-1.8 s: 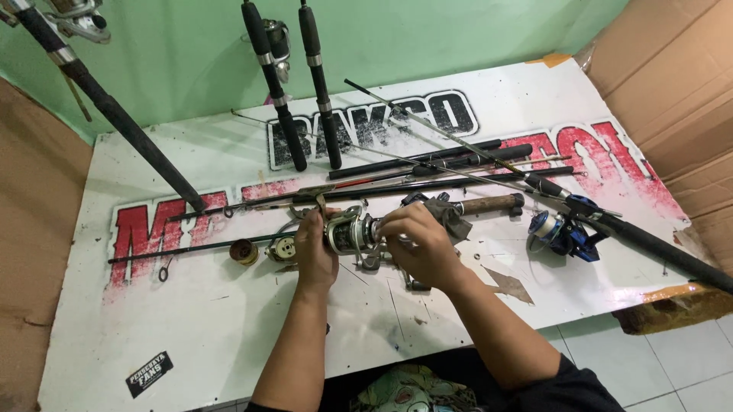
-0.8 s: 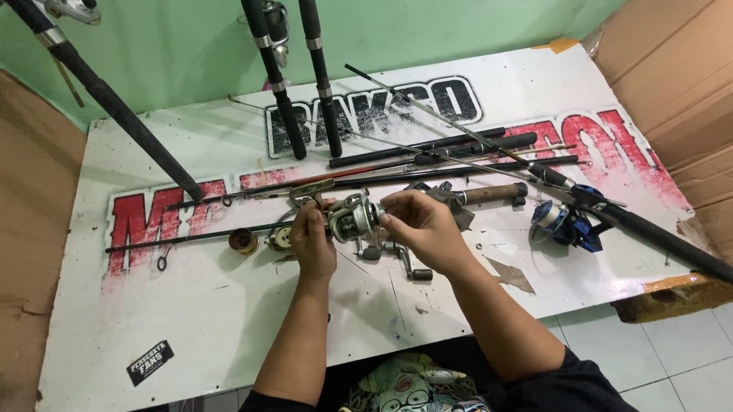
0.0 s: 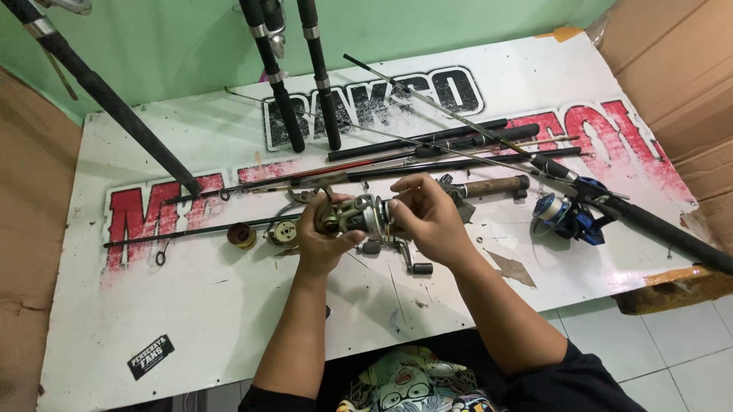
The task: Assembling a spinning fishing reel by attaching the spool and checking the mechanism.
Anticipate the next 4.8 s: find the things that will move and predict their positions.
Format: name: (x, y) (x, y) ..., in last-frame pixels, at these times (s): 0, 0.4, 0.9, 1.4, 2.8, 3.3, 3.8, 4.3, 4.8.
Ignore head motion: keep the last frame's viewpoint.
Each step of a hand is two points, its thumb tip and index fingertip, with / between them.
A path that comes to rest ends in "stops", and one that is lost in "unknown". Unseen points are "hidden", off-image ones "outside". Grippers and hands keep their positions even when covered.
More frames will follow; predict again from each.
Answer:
left hand: (367, 237)/(339, 198) (351, 226)/(328, 196) (344, 219)/(327, 195) (348, 216)/(336, 196) (358, 232)/(334, 205) (362, 233)/(337, 208) (366, 230)/(344, 203) (371, 236)/(346, 206) (352, 220)/(334, 195)
right hand: (393, 205)/(390, 187) (386, 210)/(385, 211) (384, 220)/(380, 205) (381, 220)/(380, 207) (388, 219)/(389, 215) (393, 223)/(384, 206) (396, 211)/(397, 221) (399, 217)/(395, 231) (393, 220)/(389, 213)

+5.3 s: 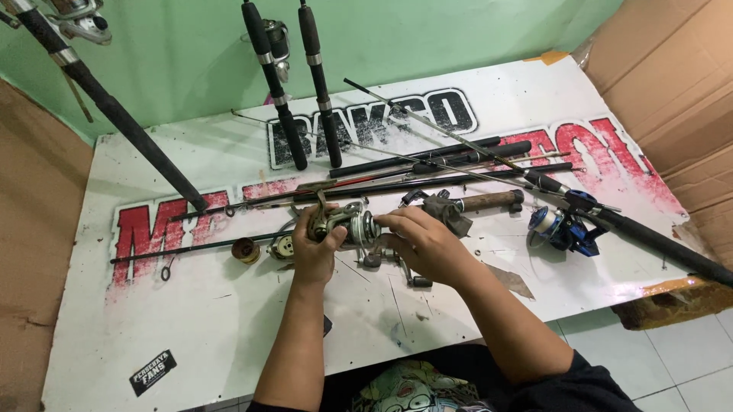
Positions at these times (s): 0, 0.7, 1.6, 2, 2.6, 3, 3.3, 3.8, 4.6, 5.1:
silver spinning fishing reel: (348, 227) (351, 226) (352, 228) (355, 232) (355, 237) (349, 228) (357, 229) (369, 225) (355, 221) (357, 231)
left hand: (344, 229)/(330, 209) (347, 229)/(334, 208) (351, 234)/(333, 212) (354, 238)/(333, 214) (354, 245)/(337, 219) (343, 233)/(332, 212) (362, 244)/(340, 213) (369, 241)/(352, 212) (346, 227)/(338, 205) (353, 236)/(345, 213)
right hand: (386, 232)/(377, 218) (384, 231)/(378, 220) (385, 226)/(388, 225) (382, 229)/(387, 242) (384, 234)/(389, 239) (379, 235)/(376, 222) (386, 217)/(390, 240) (392, 199)/(385, 197) (386, 226)/(381, 212) (385, 232)/(398, 232)

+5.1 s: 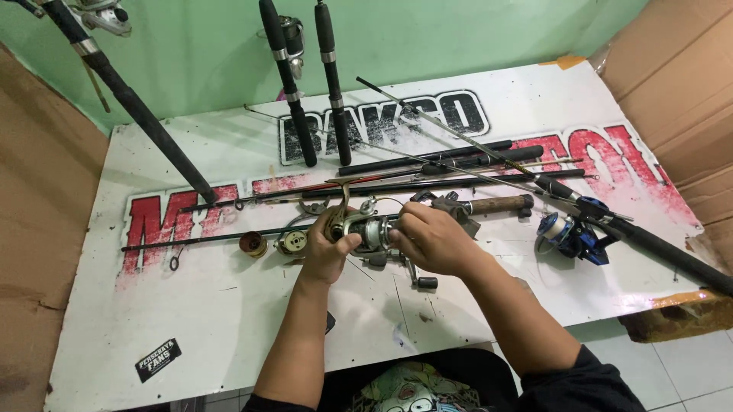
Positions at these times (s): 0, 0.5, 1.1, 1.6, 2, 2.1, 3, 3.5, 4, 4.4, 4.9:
left hand: (357, 235)/(351, 212) (344, 232)/(347, 210) (348, 234)/(352, 213) (360, 237)/(350, 212) (350, 234)/(346, 209) (351, 234)/(347, 209) (358, 236)/(347, 210) (357, 239)/(340, 214) (359, 248)/(334, 219) (366, 247)/(344, 220) (363, 248)/(338, 219)
right hand: (390, 232)/(403, 232) (389, 238)/(381, 231) (392, 241)/(386, 232) (393, 226)/(403, 236) (388, 235)/(384, 227) (386, 236)/(385, 225) (396, 229)/(388, 217) (391, 221)/(384, 216) (387, 225)/(386, 227) (391, 222)/(393, 230) (386, 223)/(385, 221)

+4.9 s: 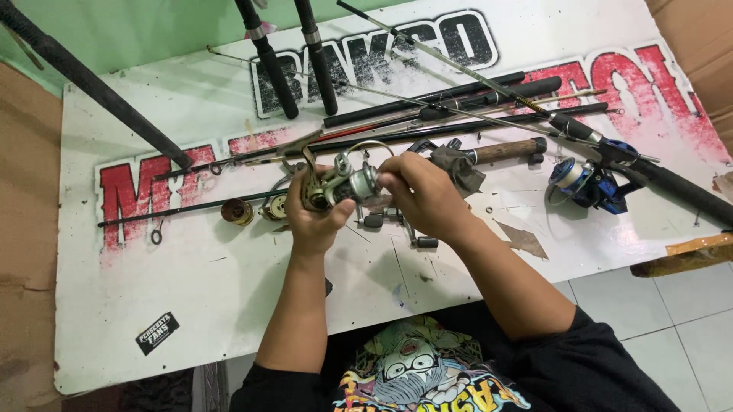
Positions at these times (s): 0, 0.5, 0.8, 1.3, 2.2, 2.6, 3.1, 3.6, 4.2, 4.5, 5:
silver spinning fishing reel: (348, 185) (345, 166) (350, 158) (354, 159) (325, 141) (316, 142) (340, 151) (353, 156) (326, 138) (323, 137) (331, 142)
left hand: (355, 202)/(325, 169) (338, 179)/(317, 153) (328, 177)/(323, 146) (340, 183)/(348, 156) (338, 168)/(329, 154) (332, 168)/(318, 148) (347, 178)/(336, 161) (359, 177)/(347, 153) (341, 170)/(330, 155) (338, 168)/(327, 149) (341, 171)/(335, 155)
right hand: (379, 174)/(378, 171) (371, 178)/(374, 144) (372, 158)/(369, 130) (386, 168)/(398, 122) (373, 278)/(387, 278) (395, 177)/(397, 177) (380, 187)/(391, 152) (366, 181)/(382, 105) (378, 187)/(379, 183) (373, 202)/(368, 197) (376, 203)/(369, 199)

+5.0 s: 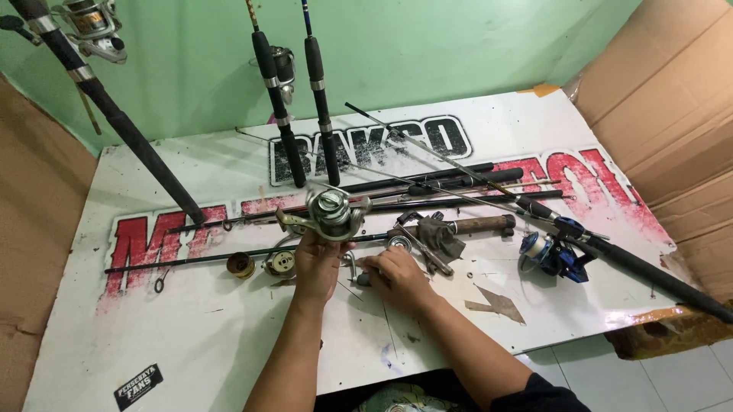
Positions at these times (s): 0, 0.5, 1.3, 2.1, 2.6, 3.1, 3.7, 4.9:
silver spinning fishing reel: (330, 214) (335, 216) (302, 209) (340, 219) (323, 212) (321, 213) (330, 217) (336, 215)
left hand: (337, 238)/(332, 226) (346, 238)/(336, 229) (316, 229)/(307, 217) (340, 241)/(337, 236) (330, 239)/(325, 224) (332, 237)/(324, 227) (337, 240)/(332, 232) (344, 241)/(340, 219)
right hand: (366, 268)/(360, 262) (363, 256)/(364, 233) (344, 274)/(347, 275) (347, 250)/(363, 199) (330, 325)/(346, 325) (354, 264)/(364, 274) (352, 274)/(364, 280) (357, 269)/(360, 269)

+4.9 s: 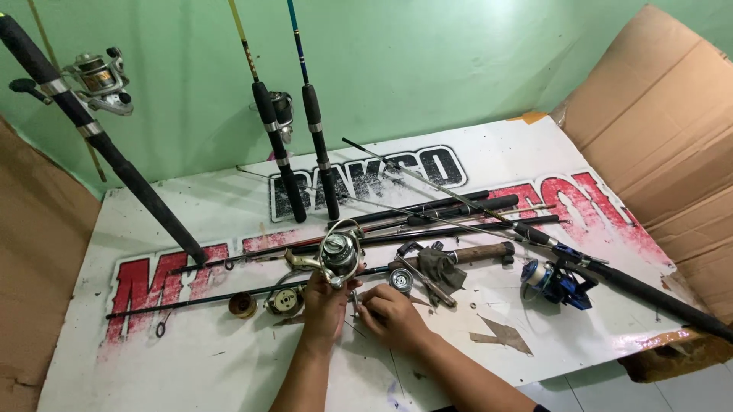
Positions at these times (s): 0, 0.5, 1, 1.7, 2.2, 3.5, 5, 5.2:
silver spinning fishing reel: (337, 254) (338, 256) (338, 258) (323, 258) (331, 268) (341, 256) (354, 260) (357, 260)
left hand: (346, 281)/(341, 257) (347, 281)/(341, 262) (351, 284)/(340, 266) (333, 281)/(327, 269) (339, 284)/(335, 269) (348, 279)/(341, 264) (357, 279)/(351, 262) (361, 280)/(356, 263)
right hand: (361, 308)/(363, 308) (360, 308)/(369, 315) (374, 284)/(376, 280) (353, 349)/(361, 351) (356, 318)/(368, 323) (362, 296)/(365, 302) (364, 275)/(371, 240) (362, 282)/(368, 233)

